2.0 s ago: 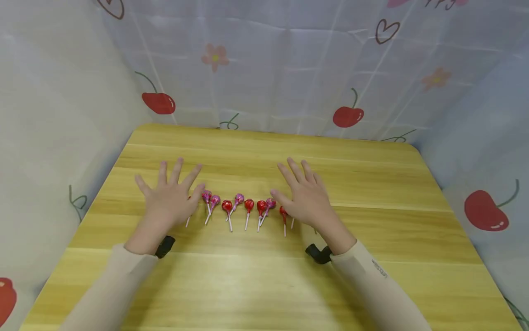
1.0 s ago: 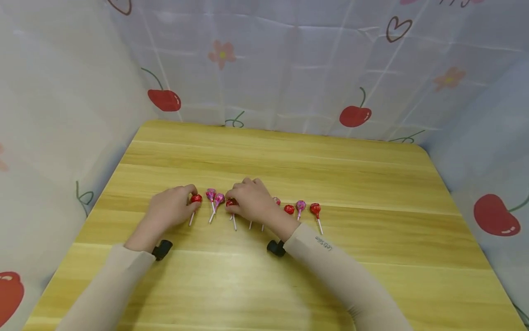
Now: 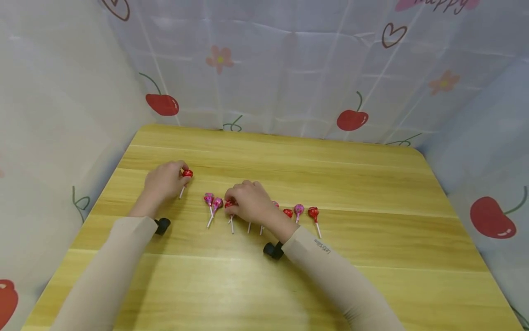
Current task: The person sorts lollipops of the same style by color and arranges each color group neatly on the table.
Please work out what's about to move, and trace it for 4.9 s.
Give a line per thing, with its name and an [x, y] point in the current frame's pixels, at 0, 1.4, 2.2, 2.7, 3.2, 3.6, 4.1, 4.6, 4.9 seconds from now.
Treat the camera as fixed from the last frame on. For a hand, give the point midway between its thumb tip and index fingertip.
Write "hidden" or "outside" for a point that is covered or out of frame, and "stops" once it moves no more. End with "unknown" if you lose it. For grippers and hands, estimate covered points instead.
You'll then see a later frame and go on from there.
red lollipop: [231, 211] [219, 179] stops
red lollipop: [252, 213] [252, 213] [252, 213] [252, 213] [255, 211] [255, 210] [259, 202] [253, 178] [250, 179]
left hand: [192, 176] [192, 175] [215, 167] [255, 197] [260, 207] [260, 207] [262, 197] [256, 173] [253, 175]
right hand: [227, 207] [218, 174] [243, 158] [269, 186] [263, 205] [262, 211] stops

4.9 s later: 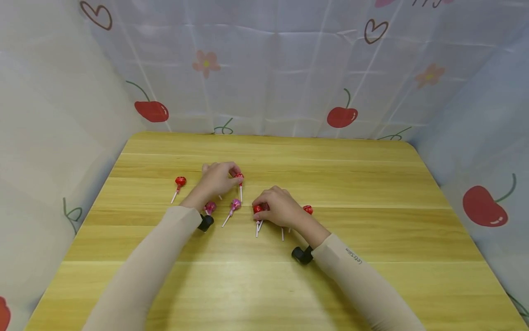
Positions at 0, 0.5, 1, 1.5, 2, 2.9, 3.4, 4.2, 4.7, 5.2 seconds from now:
red lollipop: [257, 213] [258, 213] [261, 190] [259, 182] [258, 185] [260, 183] [260, 183] [260, 183] hidden hidden
red lollipop: [282, 218] [282, 218] [282, 218] [282, 218] [282, 218] [282, 218] [282, 218] [282, 217] [283, 207] [287, 187]
left hand: [244, 177] [245, 182] [245, 182] [245, 182] [245, 182] [262, 177] [291, 207] [290, 215] [290, 204] [294, 185]
right hand: [254, 213] [255, 213] [259, 188] [258, 179] [256, 182] [286, 170] [304, 203] [303, 211] stops

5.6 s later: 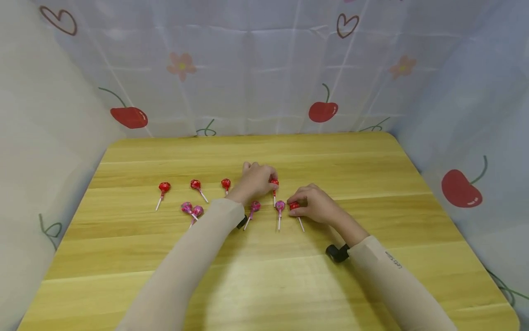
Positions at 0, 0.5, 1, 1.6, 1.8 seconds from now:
red lollipop: [296, 211] [295, 210] [297, 194] [295, 183] [293, 184]
right hand: [290, 209] [290, 209] [292, 191] [292, 178] [291, 180]

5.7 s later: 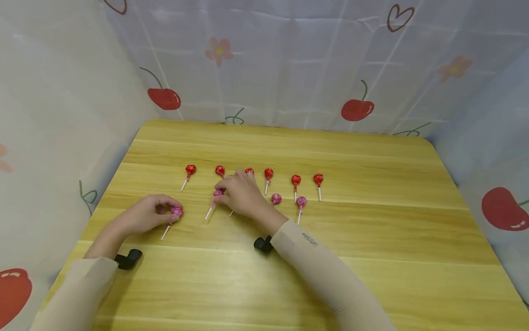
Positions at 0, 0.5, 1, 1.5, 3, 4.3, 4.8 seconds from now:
pink lollipop: [217, 198] [203, 219] [204, 224] [207, 230] stops
pink lollipop: [244, 197] [244, 197] [244, 197] [244, 197] [246, 200] [242, 221] [241, 221]
left hand: [183, 214] [182, 214] [183, 214] [187, 202] [252, 199] [245, 219] [245, 219]
right hand: [216, 196] [202, 216] [203, 223] [208, 216] [274, 200] stops

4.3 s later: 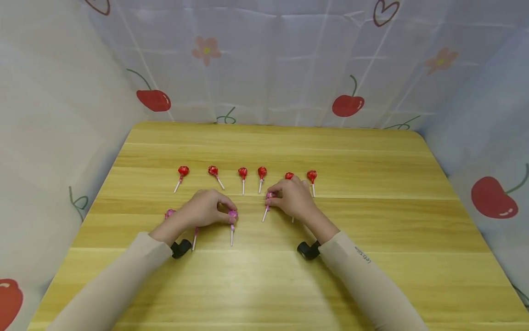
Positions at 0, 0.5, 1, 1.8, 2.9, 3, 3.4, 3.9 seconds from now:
pink lollipop: [269, 200] [268, 202] [256, 218] stops
pink lollipop: [296, 200] [296, 200] [296, 200] [296, 200] [296, 203] [295, 203] [287, 219] [286, 224]
right hand: [267, 199] [266, 199] [255, 215] [257, 214] [291, 199] [291, 200] [285, 216] [283, 221]

